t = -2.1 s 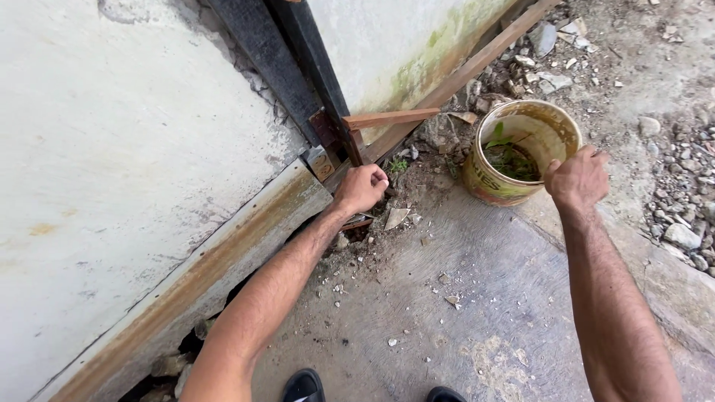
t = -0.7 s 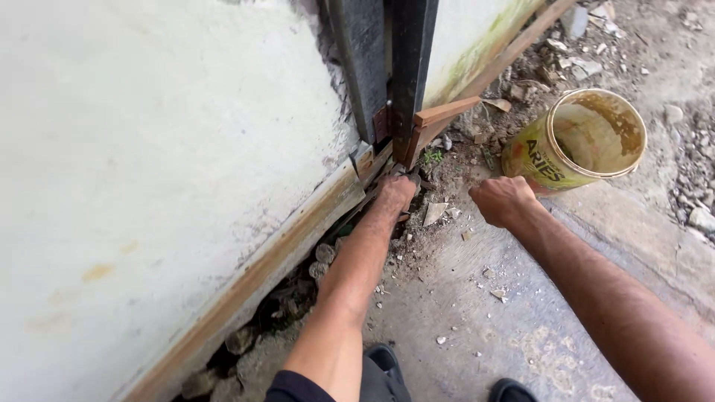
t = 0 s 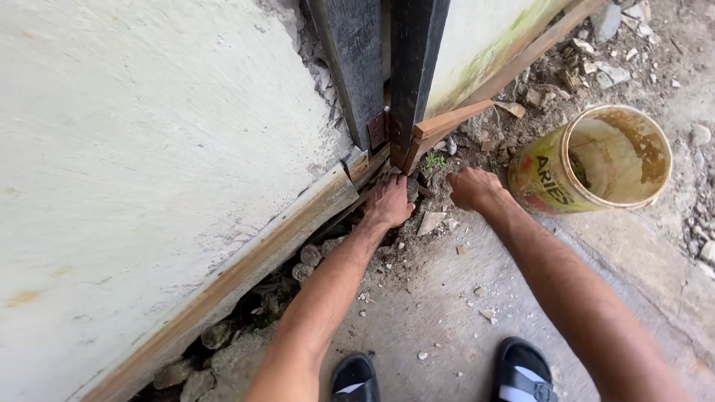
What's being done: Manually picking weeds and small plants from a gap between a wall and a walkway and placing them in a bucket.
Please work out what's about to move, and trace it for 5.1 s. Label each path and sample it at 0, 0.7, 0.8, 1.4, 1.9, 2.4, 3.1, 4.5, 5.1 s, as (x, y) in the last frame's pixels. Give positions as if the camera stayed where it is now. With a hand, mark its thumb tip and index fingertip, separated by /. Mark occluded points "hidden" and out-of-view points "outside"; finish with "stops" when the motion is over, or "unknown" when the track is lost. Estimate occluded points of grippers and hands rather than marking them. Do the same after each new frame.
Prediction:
small leafy green weed clump: (435, 162) hidden hidden hidden (456, 148) (553, 145) hidden hidden hidden
left hand: (412, 208)/(399, 178) (411, 193)/(403, 167) (412, 193)/(401, 168) (409, 189)/(402, 174) (435, 187)/(431, 184) (482, 182)/(476, 179) (372, 206)/(376, 203) (375, 197)/(376, 185) (377, 192)/(382, 181)
right hand: (460, 188)/(456, 189) (424, 162)/(424, 158) (426, 159)/(425, 162) (436, 153)/(438, 157) (453, 151)/(458, 152) (558, 147)/(559, 151) (444, 199)/(451, 206) (400, 215)/(399, 210) (406, 218)/(403, 215)

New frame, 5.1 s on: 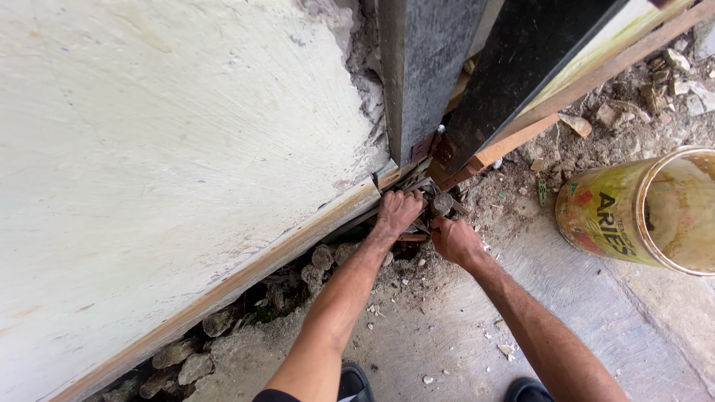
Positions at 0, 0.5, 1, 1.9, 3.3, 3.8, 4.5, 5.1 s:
left hand: (408, 198)/(415, 187) (399, 213)/(401, 208) (412, 202)/(412, 202) (397, 202)/(398, 196) (386, 207)/(389, 198) (386, 208)/(391, 197) (396, 209)/(395, 206) (396, 204)/(399, 186)
right hand: (437, 233)/(434, 228) (433, 230)/(436, 231) (441, 229)/(439, 225) (428, 226)/(427, 232) (406, 195)/(410, 213) (407, 204)/(415, 203) (423, 221)/(421, 219) (446, 213)/(441, 212)

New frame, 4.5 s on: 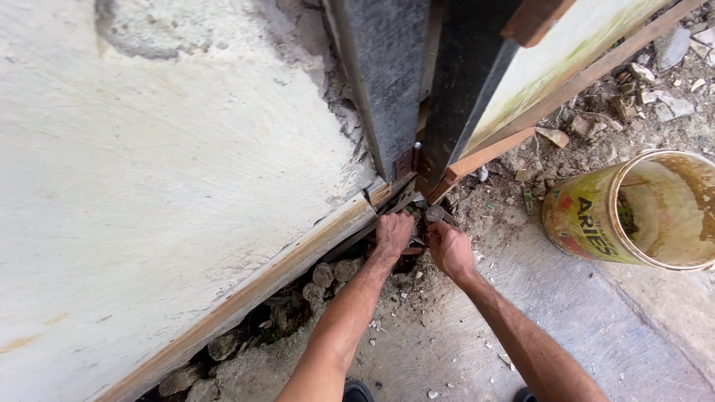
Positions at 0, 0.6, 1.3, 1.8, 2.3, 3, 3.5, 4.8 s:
yellow plastic paint bucket: (633, 211) (633, 211) (633, 211) (633, 211) (637, 212) (697, 173) outside outside
small green weed sprigs: hidden hidden (571, 221) (637, 205) hidden hidden hidden hidden
left hand: (404, 224)/(403, 221) (404, 219)/(406, 201) (599, 228)/(595, 220) (642, 207)/(654, 206) (621, 214)/(597, 180) (625, 166)/(614, 158) (568, 123)/(573, 115) outside
right hand: (433, 233)/(431, 231) (455, 224)/(450, 223) (616, 192)/(611, 187) outside/(701, 209) (694, 225)/(689, 207) outside outside outside

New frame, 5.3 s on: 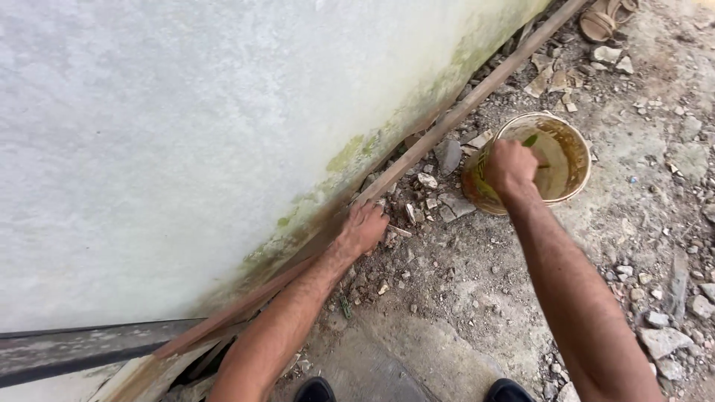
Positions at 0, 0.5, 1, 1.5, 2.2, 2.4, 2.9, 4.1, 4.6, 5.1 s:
left hand: (376, 228)/(378, 225) (366, 230)/(369, 218) (363, 221)/(365, 212) (361, 214)/(363, 206) (360, 211)/(359, 207) (360, 216)/(359, 207) (387, 204)/(369, 178) (377, 159)/(382, 172) (382, 149)/(377, 144) (385, 153)/(375, 153)
right hand: (503, 158)/(500, 167) (445, 151)/(460, 149) (398, 202)/(399, 195) (372, 191)/(367, 170) (380, 190)/(379, 191) (395, 189)/(394, 191) (423, 175)/(421, 183) (389, 147)/(392, 138) stops

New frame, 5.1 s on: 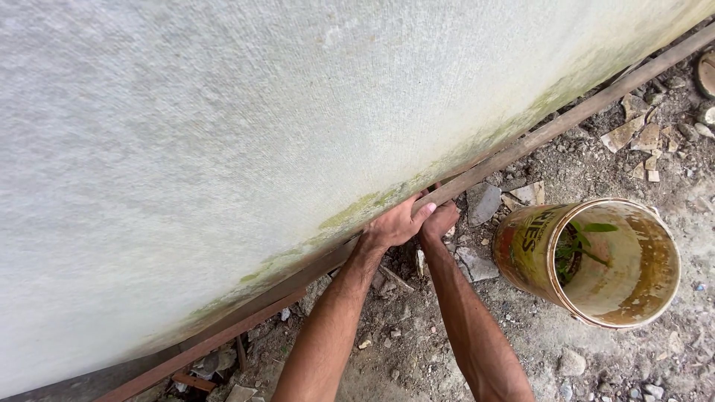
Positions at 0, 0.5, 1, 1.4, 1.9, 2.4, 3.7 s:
left hand: (430, 206)/(416, 194) (432, 213)/(414, 193) (435, 215)/(412, 191) (433, 217)/(410, 197) (434, 220)/(406, 194) (430, 216)/(410, 192) (569, 371)/(602, 349)
right hand: (435, 192)/(436, 182) (430, 192)/(428, 184) (429, 195)/(430, 189) (423, 192)/(431, 184) (422, 191)/(428, 183) (438, 212)/(437, 205) (618, 395)/(610, 383)

